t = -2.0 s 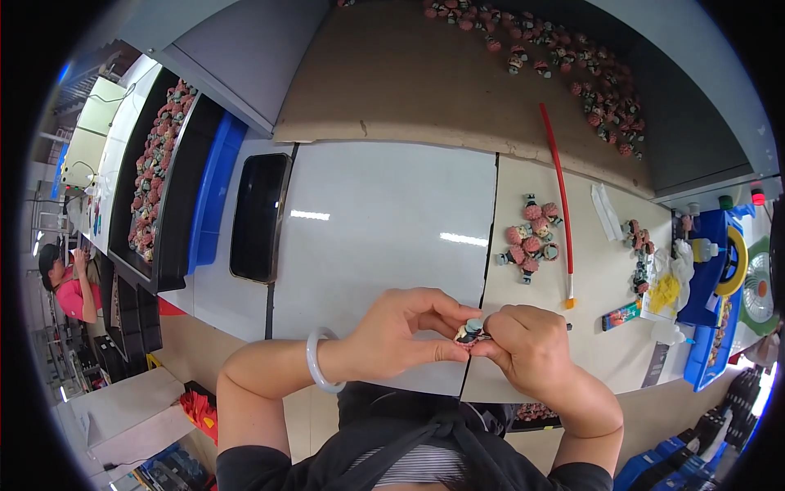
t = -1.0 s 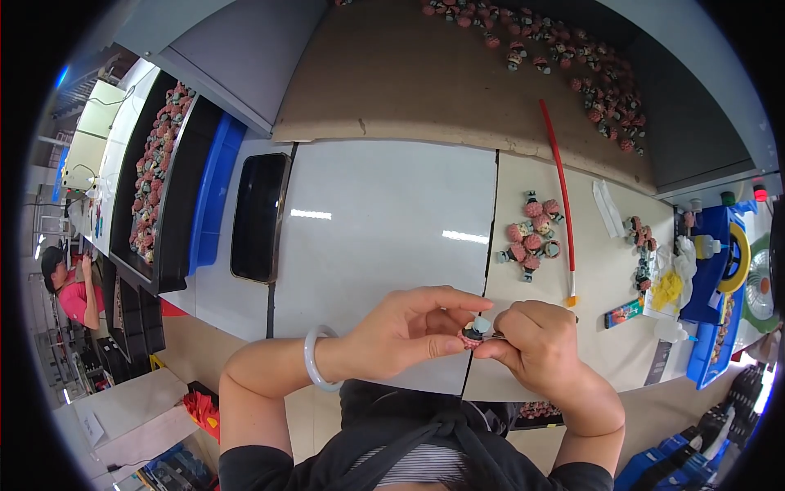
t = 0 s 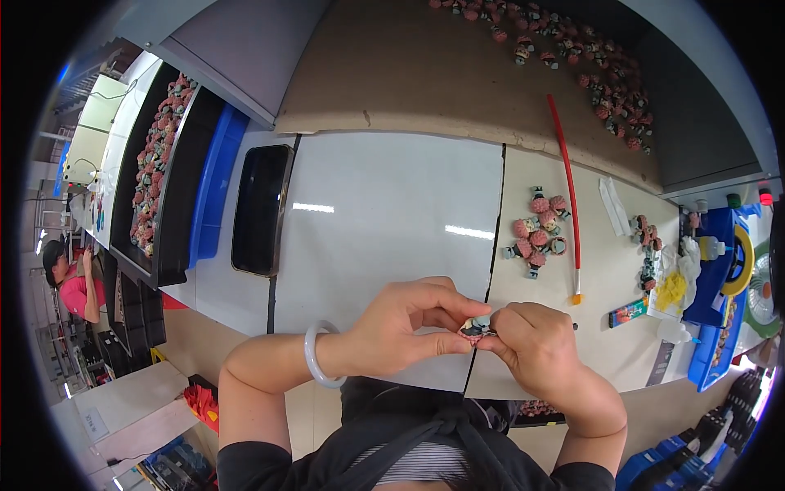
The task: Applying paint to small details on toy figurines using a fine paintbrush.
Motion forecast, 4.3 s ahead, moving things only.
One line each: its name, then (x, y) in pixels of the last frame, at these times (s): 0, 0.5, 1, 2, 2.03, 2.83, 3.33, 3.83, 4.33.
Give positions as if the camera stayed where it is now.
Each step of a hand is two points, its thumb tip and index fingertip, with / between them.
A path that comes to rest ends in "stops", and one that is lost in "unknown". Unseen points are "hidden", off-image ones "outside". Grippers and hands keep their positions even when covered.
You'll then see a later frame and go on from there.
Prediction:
pink-haired toy figurine: (476, 329) (475, 331) (475, 330) (474, 332) (474, 332) (473, 336) (474, 330) (473, 330) (474, 311)
left hand: (465, 350)/(487, 310) (463, 354)/(487, 312) (463, 355)/(486, 309) (461, 350)/(483, 307) (461, 349)/(483, 307) (462, 356)/(483, 314) (461, 351)/(477, 315) (458, 345)/(471, 324) (460, 329)/(469, 298)
right hand: (472, 342)/(507, 337) (473, 343)/(508, 338) (471, 347)/(499, 333) (474, 349)/(509, 330) (474, 349)/(508, 331) (474, 353)/(501, 334) (478, 346)/(509, 335) (475, 339)/(501, 332) (506, 306)/(530, 299)

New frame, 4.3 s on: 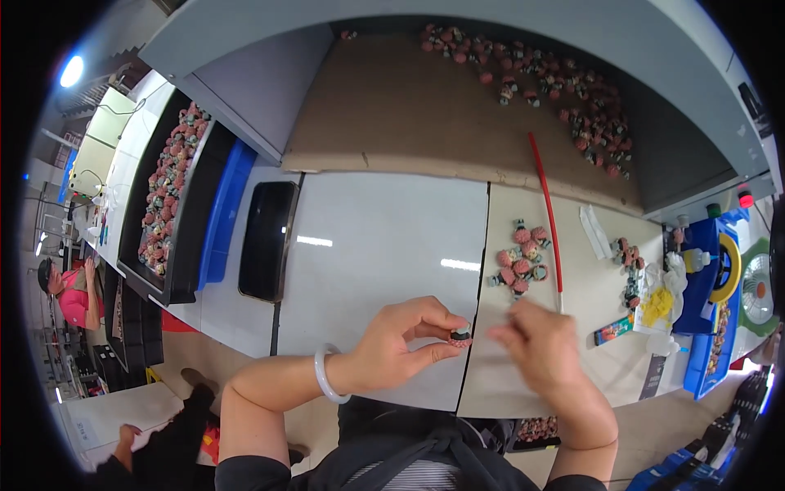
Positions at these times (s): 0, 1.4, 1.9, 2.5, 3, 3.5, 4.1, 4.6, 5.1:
pink-haired toy figurine: (460, 335) (468, 338) (453, 317) (457, 343) (457, 356) (456, 356) (456, 341) (462, 343) (338, 247)
long red paintbrush: (551, 216) (603, 336) (579, 216) (561, 226) (561, 226) (561, 226) (628, 298) (608, 365) (591, 221)
small dark craft knife: hidden hidden (588, 283) (482, 345) (475, 353) (479, 355) (587, 322) (552, 357) (599, 271)
left hand: (448, 352)/(455, 323) (475, 358)/(467, 330) (450, 336)/(447, 303) (452, 362)/(466, 330) (451, 376)/(466, 341) (451, 377)/(466, 341) (453, 361)/(458, 331) (455, 358)/(451, 339) (340, 271)/(340, 235)
right hand: (490, 330)/(512, 323) (549, 332)/(553, 317) (584, 282)/(591, 280) (468, 354)/(490, 346) (460, 366)/(487, 354) (474, 355)/(499, 347) (565, 305)/(573, 300) (529, 334)/(541, 331) (596, 278)/(601, 267)

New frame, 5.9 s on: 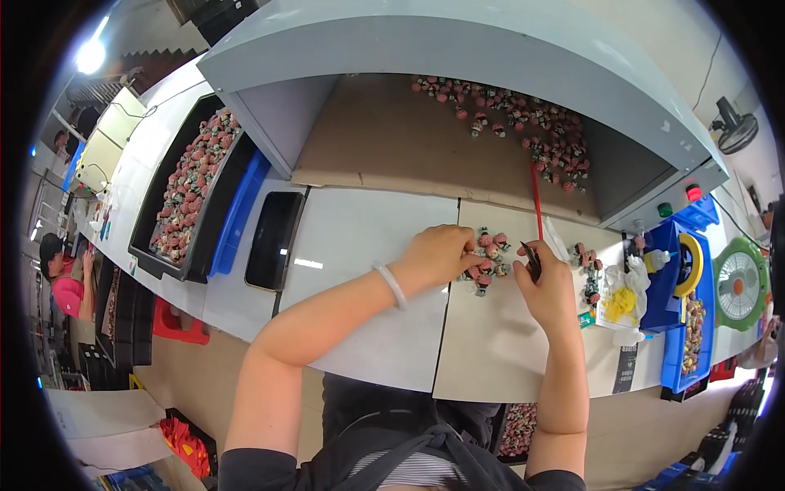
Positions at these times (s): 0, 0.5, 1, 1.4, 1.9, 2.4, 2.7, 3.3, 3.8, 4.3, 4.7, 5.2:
pink-haired toy figurine: (460, 288) (452, 311) (444, 321) (436, 315) (432, 318) (440, 315) (433, 319) (433, 322) (425, 317) hidden hidden hidden
pink-haired toy figurine: (485, 238) (485, 238) (485, 238) (485, 238) (485, 238) (485, 238) (485, 238) (485, 238) (485, 238) (485, 238) (484, 232) (451, 312)
small dark craft knife: (531, 260) (483, 308) (478, 330) (498, 317) (490, 317) (496, 313) (495, 312) (493, 312) (486, 305) (462, 325) (462, 322) (485, 315)
left hand: (469, 256)/(462, 251) (435, 320)/(441, 299) (434, 342)/(437, 304) (431, 334)/(442, 300) (428, 333)/(444, 302) (432, 336)/(437, 302) (430, 338)/(440, 304) (428, 335)/(443, 306) (419, 328)/(433, 298) (244, 173)/(240, 154) (477, 238)/(488, 226) (437, 314)/(450, 298)
right hand: (519, 265)/(526, 255) (454, 318)/(462, 297) (446, 329)/(447, 313) (465, 318)/(472, 299) (463, 320)/(468, 304) (483, 321)/(486, 305) (481, 321)/(485, 306) (479, 319)/(482, 308) (476, 314)/(476, 305) (454, 331)/(456, 318) (453, 332)/(454, 319) (441, 332)/(459, 300)

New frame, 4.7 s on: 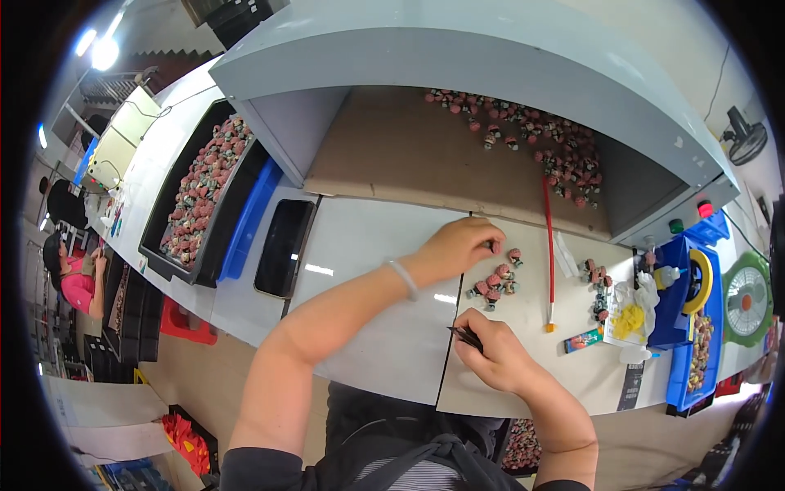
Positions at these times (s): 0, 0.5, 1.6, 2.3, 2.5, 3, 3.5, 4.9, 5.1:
pink-haired toy figurine: (494, 247) (459, 329) (456, 344) (450, 331) (449, 328) (456, 338) stops
small dark craft knife: (469, 338) (492, 332) (491, 343) (487, 335) (471, 337) (470, 346) stops
left hand: (487, 253)/(499, 241) (444, 329)/(458, 314) (443, 344)/(455, 313) (439, 333)/(451, 308) (439, 337)/(451, 311) (443, 357)/(455, 321) stops
right hand: (459, 348)/(461, 335) (447, 347)/(466, 316) (443, 359)/(455, 326) (461, 346)/(476, 327) (461, 343)/(470, 332) (449, 355)/(473, 345) stops

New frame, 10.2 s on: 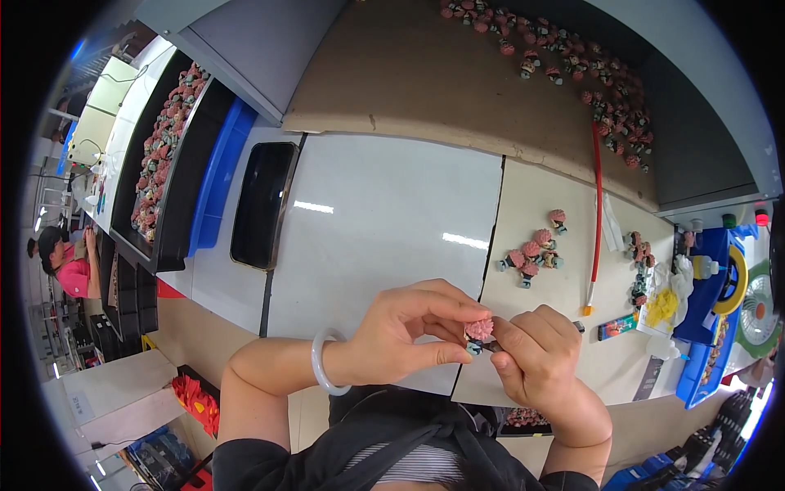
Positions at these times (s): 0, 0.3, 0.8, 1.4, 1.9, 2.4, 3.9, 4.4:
pink-haired toy figurine: (478, 333) (477, 329) (469, 318) (472, 337) (474, 341) (471, 345) (470, 351) (470, 353)
small dark craft knife: (494, 346) (495, 342) (532, 335) (509, 340) (504, 334) (491, 333) (506, 340) (492, 342)
left hand: (462, 361)/(483, 315) (460, 356)/(479, 310) (451, 306)/(476, 306) (469, 343)/(486, 325) (469, 362)/(485, 321) (465, 373)/(480, 325) (465, 382)/(479, 330) (467, 379)/(480, 331)
right hand: (487, 350)/(497, 327) (477, 351)/(488, 322) (519, 339)/(523, 328) (500, 339)/(511, 329) (495, 334)/(506, 328) (495, 333)/(500, 330) (498, 336)/(507, 336) (489, 340)/(500, 339)

